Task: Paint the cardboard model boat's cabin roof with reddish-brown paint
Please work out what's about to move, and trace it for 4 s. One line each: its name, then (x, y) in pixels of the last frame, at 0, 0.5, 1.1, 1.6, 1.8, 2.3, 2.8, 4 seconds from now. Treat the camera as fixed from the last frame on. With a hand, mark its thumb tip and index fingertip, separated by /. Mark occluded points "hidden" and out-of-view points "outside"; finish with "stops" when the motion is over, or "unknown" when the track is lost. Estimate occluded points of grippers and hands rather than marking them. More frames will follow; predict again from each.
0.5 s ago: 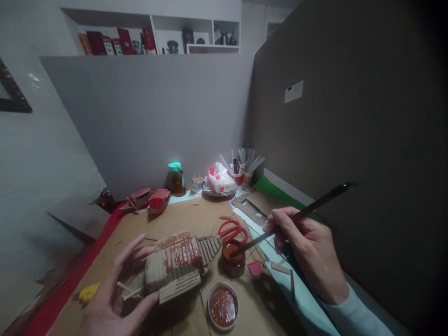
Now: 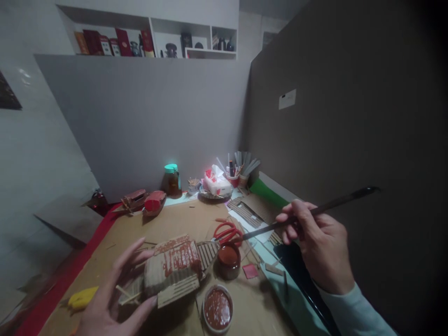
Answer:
cardboard model boat: (172, 269) (178, 277) (177, 279) (177, 280) (175, 275) (178, 282) (174, 276) (175, 278)
long dark paintbrush: (302, 217) (304, 234) (300, 245) (300, 246) (300, 249) (297, 252) (293, 257) (297, 268)
left hand: (150, 278)/(139, 244) (158, 286)/(145, 248) (156, 292)/(142, 247) (154, 290)/(143, 248) (152, 286)/(142, 247) (158, 292)/(144, 248) (155, 288)/(141, 245) (157, 287)/(143, 247)
right hand: (291, 200)/(284, 211) (303, 216)/(288, 227) (295, 230)/(279, 239) (296, 232)/(280, 237) (293, 238)/(278, 246) (295, 241)/(277, 242) (305, 244)/(283, 245) (302, 260)/(286, 256)

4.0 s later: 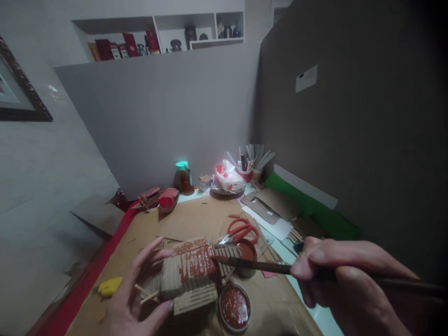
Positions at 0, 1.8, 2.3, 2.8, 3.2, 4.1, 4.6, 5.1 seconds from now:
cardboard model boat: (189, 273) (186, 264) (192, 273) (200, 283) (200, 287) (193, 280) (200, 298) (207, 304)
long dark paintbrush: (326, 274) hidden hidden hidden (280, 285) (296, 268) (302, 261) (302, 266)

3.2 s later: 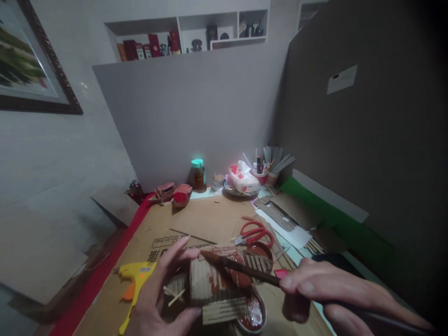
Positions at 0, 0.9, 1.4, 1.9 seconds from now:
cardboard model boat: (219, 283) (212, 275) (219, 293) (226, 300)
long dark paintbrush: (315, 293) (330, 278) (336, 272) (336, 278)
left hand: (194, 292)/(183, 242) (192, 283)/(177, 238) (187, 305)/(177, 242) (197, 309)/(183, 246)

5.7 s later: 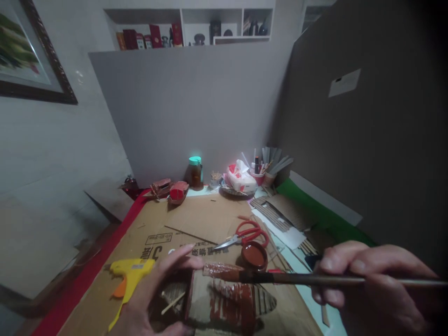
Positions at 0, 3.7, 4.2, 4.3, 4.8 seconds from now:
cardboard model boat: (220, 301) hidden hidden hidden (213, 288)
long dark paintbrush: (335, 281) (362, 297) (344, 295) (337, 300) (324, 290)
right hand: (360, 269)/(356, 273) (389, 268)/(402, 305) (352, 287)/(365, 306) (351, 284)/(360, 313) (344, 286)/(354, 281)

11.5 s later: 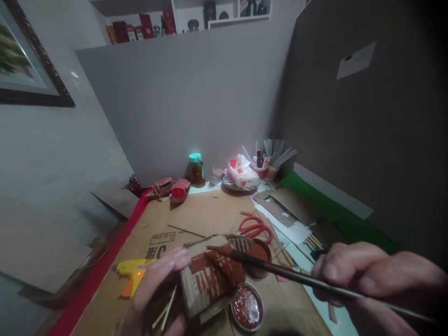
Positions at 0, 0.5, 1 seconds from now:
right hand: (340, 296)/(368, 297) (331, 283)/(354, 295) unknown

